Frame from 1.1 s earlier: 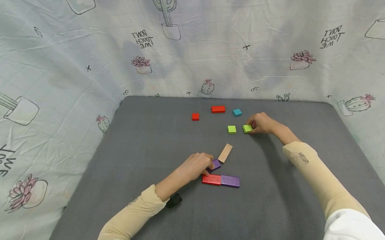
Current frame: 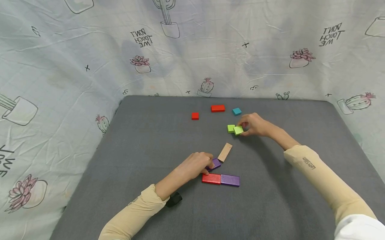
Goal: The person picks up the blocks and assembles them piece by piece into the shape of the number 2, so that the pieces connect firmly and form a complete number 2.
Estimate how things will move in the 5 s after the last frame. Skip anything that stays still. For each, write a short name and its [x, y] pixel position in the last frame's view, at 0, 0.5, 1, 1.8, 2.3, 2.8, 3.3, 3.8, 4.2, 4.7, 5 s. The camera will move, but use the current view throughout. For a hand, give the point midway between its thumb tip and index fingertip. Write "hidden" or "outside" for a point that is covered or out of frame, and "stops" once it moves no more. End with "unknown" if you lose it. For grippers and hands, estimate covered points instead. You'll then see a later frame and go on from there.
lime green square block: [238, 131] [232, 135] [229, 137] stops
lime green square block: [230, 128] [230, 128] [230, 128] [230, 128] [232, 127] [235, 119] [226, 121] [227, 126] [226, 129] stops
right hand: [238, 131] [232, 137] [230, 138] [231, 137] [231, 127] [235, 119] [226, 121] [226, 126] [225, 129] stops

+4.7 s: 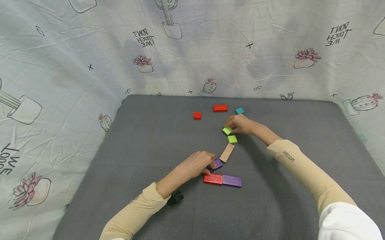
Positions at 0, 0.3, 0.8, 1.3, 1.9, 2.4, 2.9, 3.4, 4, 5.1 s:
teal square block: [239, 111] [239, 111] [239, 111] [239, 110] [239, 110] [253, 102] [247, 99] [235, 103] [230, 116] [220, 126]
right hand: [226, 131] [227, 130] [228, 130] [233, 117] [239, 111] [253, 104] [246, 100] [235, 105] [229, 117] [218, 127]

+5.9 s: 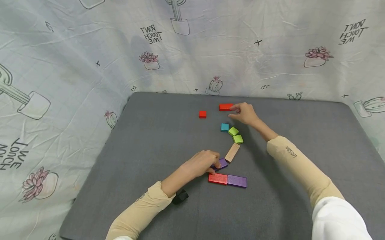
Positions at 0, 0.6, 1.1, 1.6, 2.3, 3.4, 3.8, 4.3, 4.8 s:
red rectangular block: [226, 107] [226, 108] [234, 102] [231, 97] [215, 106] [211, 129] [212, 130] [212, 130] [208, 130]
right hand: [228, 113] [226, 108] [236, 104] [233, 98] [215, 107] [211, 129] [212, 129] [213, 128] [206, 110]

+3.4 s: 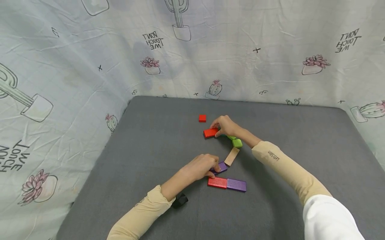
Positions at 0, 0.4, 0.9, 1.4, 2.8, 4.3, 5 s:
small red square block: [203, 118] [203, 118] [203, 118] [203, 118] [212, 102] [198, 135] [198, 138]
right hand: [211, 133] [211, 133] [212, 132] [206, 114] [211, 104] [196, 136] [197, 138]

